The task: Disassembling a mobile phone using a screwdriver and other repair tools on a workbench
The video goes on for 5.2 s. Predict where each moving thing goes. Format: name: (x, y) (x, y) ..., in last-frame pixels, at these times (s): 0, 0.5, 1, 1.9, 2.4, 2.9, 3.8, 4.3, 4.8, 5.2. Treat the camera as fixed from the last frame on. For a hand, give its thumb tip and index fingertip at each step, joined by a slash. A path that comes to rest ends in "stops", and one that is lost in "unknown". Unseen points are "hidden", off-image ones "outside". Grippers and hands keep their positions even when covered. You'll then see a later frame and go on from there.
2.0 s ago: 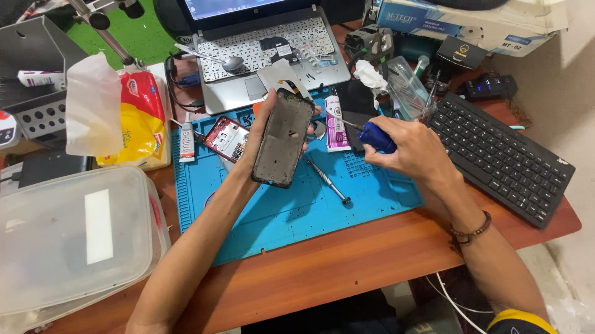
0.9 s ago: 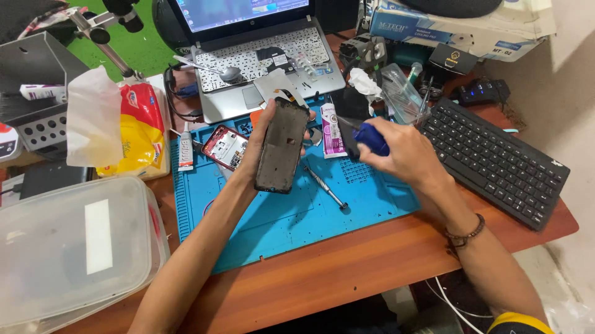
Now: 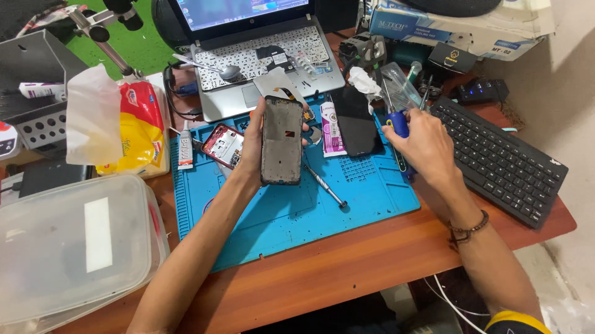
gray phone frame with black edges: (282, 141) (279, 139) (278, 135) (276, 134) (274, 135) (268, 118) (266, 109) (272, 110) (276, 112) (271, 109)
blue electric rotary tool: (401, 135) (397, 140) (396, 133) (396, 133) (398, 137) (373, 127) (350, 156) stops
left hand: (256, 100)/(304, 104) (253, 97)/(302, 98) (246, 99)/(293, 96) (245, 99)/(291, 99) (248, 106)/(288, 106) (240, 97)/(278, 94) (239, 88)/(278, 91) (249, 90)/(283, 95) stops
right hand: (385, 130)/(405, 126) (381, 137)/(402, 131) (330, 180)/(331, 168) (347, 146)/(355, 129) (385, 141)/(403, 125) (364, 138)/(373, 109) (347, 167)/(344, 145) (344, 165)/(345, 142) (349, 161)/(348, 138) (346, 166)/(345, 143)

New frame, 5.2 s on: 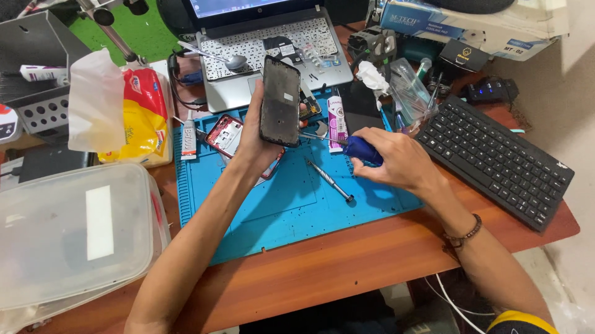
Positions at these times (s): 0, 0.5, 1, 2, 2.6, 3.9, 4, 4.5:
gray phone frame with black edges: (280, 101) (282, 99) (280, 99) (286, 99) (273, 88) (286, 98) stops
blue electric rotary tool: (364, 151) (365, 152) (364, 151) (361, 153) stops

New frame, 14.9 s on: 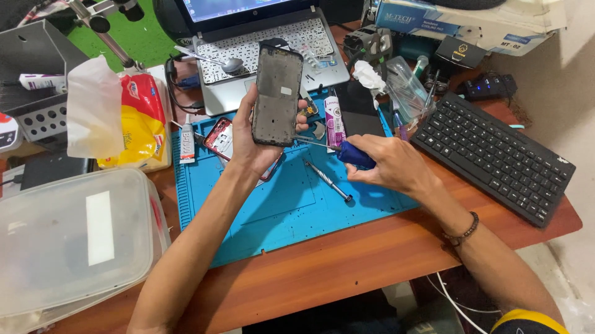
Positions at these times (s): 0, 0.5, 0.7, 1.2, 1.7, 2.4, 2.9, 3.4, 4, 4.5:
gray phone frame with black edges: (277, 96) (277, 96) (277, 95) (274, 95) (280, 99) (285, 102) (284, 101) (271, 96) (271, 100) (292, 117)
blue electric rotary tool: (357, 156) (356, 158) (356, 157) (359, 154) (361, 148) (366, 147) (365, 146) (374, 132) (386, 132) (395, 135)
left hand: (251, 87)/(292, 88) (251, 87)/(290, 87) (251, 87)/(290, 87) (248, 85)/(291, 86) (253, 89)/(294, 89) (238, 91)/(301, 92) (240, 91)/(299, 93) (243, 88)/(288, 90) (273, 102)/(281, 88) (302, 126)/(301, 113)
right hand: (347, 167)/(346, 144) (347, 170)/(346, 147) (348, 168)/(345, 146) (350, 165)/(350, 144) (350, 158)/(351, 134) (355, 156)/(352, 132) (354, 155)/(353, 130) (357, 135)/(372, 120) (373, 131)/(390, 118) (384, 128)/(403, 117)

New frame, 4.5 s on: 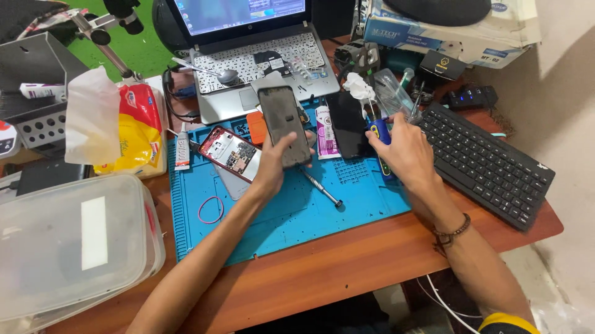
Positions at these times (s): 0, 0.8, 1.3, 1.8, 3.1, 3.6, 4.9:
gray phone frame with black edges: (284, 125) (273, 137) (269, 136) (270, 136) (275, 138) (273, 140) (273, 145)
silver precision screwdriver: (321, 187) (321, 187) (325, 169) (337, 163) (328, 180) stops
left hand: (294, 134)/(293, 121) (278, 140)/(283, 130) (271, 139)/(278, 131) (272, 140)/(279, 131) (291, 145)/(284, 128) (287, 147)/(287, 137) (287, 147)/(286, 142)
right hand: (372, 136)/(390, 125) (316, 190)/(317, 180) (327, 179)/(326, 165) (327, 167)/(330, 161) (312, 167)/(313, 167) (307, 165)/(316, 172) (310, 165)/(312, 172)

